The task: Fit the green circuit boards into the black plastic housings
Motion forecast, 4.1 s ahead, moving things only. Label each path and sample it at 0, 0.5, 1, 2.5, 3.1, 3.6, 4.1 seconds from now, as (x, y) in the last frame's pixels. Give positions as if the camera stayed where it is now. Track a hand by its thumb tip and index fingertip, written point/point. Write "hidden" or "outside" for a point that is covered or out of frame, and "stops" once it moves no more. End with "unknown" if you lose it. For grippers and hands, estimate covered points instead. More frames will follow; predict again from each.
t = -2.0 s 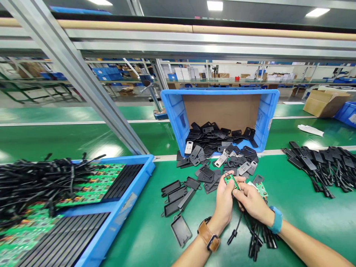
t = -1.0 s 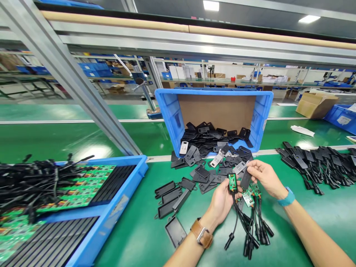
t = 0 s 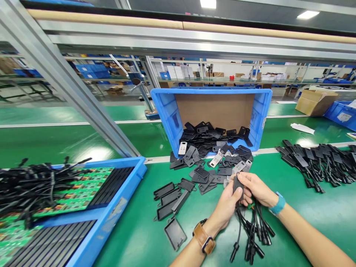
black plastic housing lid: (238, 185) (238, 185) (236, 180) (279, 158) stops
black plastic housing base: (164, 191) (164, 191) (164, 191) hidden (192, 167) (225, 187) (227, 186)
green circuit board with black cables: hidden hidden hidden (246, 188) (246, 188) (243, 173) (235, 181)
left hand: (245, 187)/(247, 181) (246, 187)/(247, 182) (244, 185)/(245, 181) (164, 189)/(166, 184) (191, 165)/(191, 162) (227, 176)/(230, 176) (237, 182)/(235, 176)
right hand: (239, 176)/(232, 182) (238, 175)/(232, 182) (235, 179)/(233, 184) (252, 167)/(251, 168) (244, 186)/(249, 186) (245, 170)/(246, 173) (237, 178)/(235, 181)

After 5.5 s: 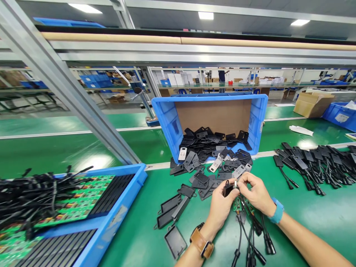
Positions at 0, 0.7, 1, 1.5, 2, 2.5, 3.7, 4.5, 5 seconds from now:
black plastic housing base: (228, 189) (226, 188) (224, 187) (218, 187) (225, 189) (228, 193) (225, 187) (222, 189) (222, 190)
green circuit board with black cables: (236, 184) (235, 185) (233, 184) (225, 181) (232, 188) (231, 191) (227, 185) (222, 187) (222, 188)
left hand: (239, 189)/(236, 181) (237, 188)/(235, 180) (234, 185)/(233, 179) (223, 179)/(225, 178) (233, 184)/(233, 191) (227, 181)/(232, 181) (232, 186)/(229, 177) (225, 183)/(224, 179) (224, 184)/(223, 181)
right hand: (239, 184)/(241, 190) (256, 156)/(259, 154) (257, 154)/(259, 156) (236, 195)/(232, 190) (239, 197)/(236, 197) (235, 199)/(233, 199) (234, 201)/(228, 198) (229, 201)/(235, 214) (228, 201)/(235, 213)

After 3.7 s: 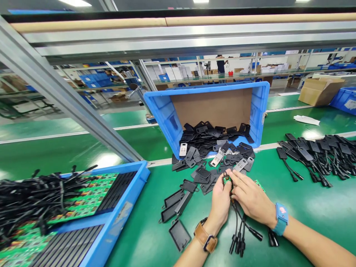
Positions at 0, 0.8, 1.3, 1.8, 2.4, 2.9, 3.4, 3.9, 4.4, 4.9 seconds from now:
black plastic housing base: (226, 182) (223, 184) (222, 184) (223, 185) (223, 184) (224, 183) (230, 182) (231, 183) (236, 186) hidden
green circuit board with black cables: (228, 179) (223, 181) (222, 183) (223, 183) (223, 183) (224, 182) (230, 182) (231, 182) (234, 183) hidden
black plastic housing lid: hidden hidden hidden hidden hidden hidden (250, 161) (250, 159) (242, 188) (240, 190)
left hand: (233, 180)/(230, 171) (225, 178)/(225, 174) (224, 179)/(224, 176) (224, 181)/(224, 176) (225, 179)/(223, 174) (227, 178)/(225, 172) (241, 187)/(232, 174) (239, 192)/(235, 176) (240, 186)/(242, 179) (248, 191)/(245, 183)
right hand: (235, 196)/(229, 192) (230, 195)/(237, 208) (229, 195)/(236, 207) (230, 194)/(237, 205) (228, 192)/(234, 199) (245, 169)/(245, 171) (248, 167)/(252, 160) (255, 158)/(256, 160) (241, 176)/(242, 180) (240, 177)/(241, 182)

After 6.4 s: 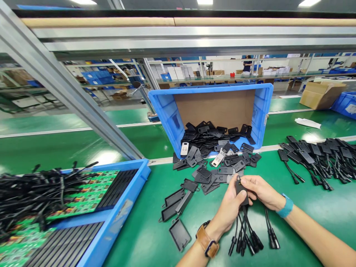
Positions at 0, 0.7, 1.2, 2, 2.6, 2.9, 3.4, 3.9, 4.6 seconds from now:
black plastic housing lid: (241, 192) (241, 185) (245, 182) (241, 173) (289, 152) stops
green circuit board with black cables: (242, 196) (242, 196) (242, 196) (242, 196) (242, 196) (242, 196) (239, 191) (237, 183) (239, 181)
left hand: (247, 189)/(240, 174) (248, 186)/(245, 187) (250, 190)/(250, 187) (243, 183)/(249, 185) (229, 177)/(231, 175) (212, 173)/(212, 167) (227, 180)/(230, 175) (240, 184)/(243, 173) (243, 187)/(241, 173)
right hand: (242, 180)/(242, 191) (242, 178)/(242, 186) (248, 169)/(244, 179) (242, 179)/(241, 185) (293, 153)/(292, 154) (276, 154)/(277, 150) (238, 195)/(246, 194) (241, 180)/(246, 186) (242, 182)/(237, 183)

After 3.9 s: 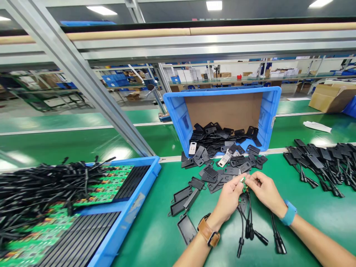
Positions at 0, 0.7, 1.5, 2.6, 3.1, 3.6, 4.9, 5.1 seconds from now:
green circuit board with black cables: (244, 182) (246, 180) (246, 181) (245, 182) (241, 183) (233, 175) (243, 183) (247, 176)
left hand: (246, 184)/(249, 174) (249, 187)/(247, 173) (250, 187)/(248, 173) (250, 185)/(249, 175) (244, 181)/(245, 174) (232, 173)/(231, 166) (239, 178)/(241, 173) (205, 174)/(212, 169)
right hand: (247, 180)/(251, 187) (248, 182)/(243, 183) (248, 182)/(247, 184) (277, 153)/(277, 158) (268, 148)/(270, 147) (245, 188)/(243, 184) (249, 190)/(248, 191) (252, 184)/(250, 185)

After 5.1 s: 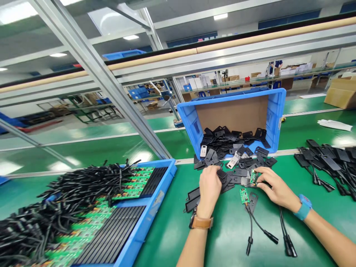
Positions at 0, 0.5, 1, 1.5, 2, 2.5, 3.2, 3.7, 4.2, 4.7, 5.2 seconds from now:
green circuit board with black cables: (254, 177) (266, 162) (274, 160) (272, 157) (265, 158) (251, 172) (248, 182) (247, 183) (247, 183) (242, 181) (239, 181)
black plastic housing base: (211, 181) (219, 176) (228, 170) (252, 184) (247, 184) (245, 183) (245, 183) (246, 184) (246, 184) (241, 183) (239, 183)
left hand: (215, 174)/(221, 170) (205, 179)/(209, 180) (228, 170)/(229, 166) (249, 176)/(258, 181) (244, 176)/(252, 176) (242, 176)/(247, 174) (245, 178)/(248, 174) (246, 179)/(248, 173) (247, 179)/(248, 176) (247, 180)/(245, 175) (241, 178)/(241, 175)
right hand: (259, 185)/(258, 186) (268, 169)/(269, 169) (275, 163)/(276, 164) (274, 163)/(274, 164) (267, 163)/(267, 164) (257, 181)/(254, 180) (254, 189)/(251, 189) (253, 192)/(251, 194) (254, 194)/(248, 192) (249, 195)/(246, 193) (243, 193)/(249, 207)

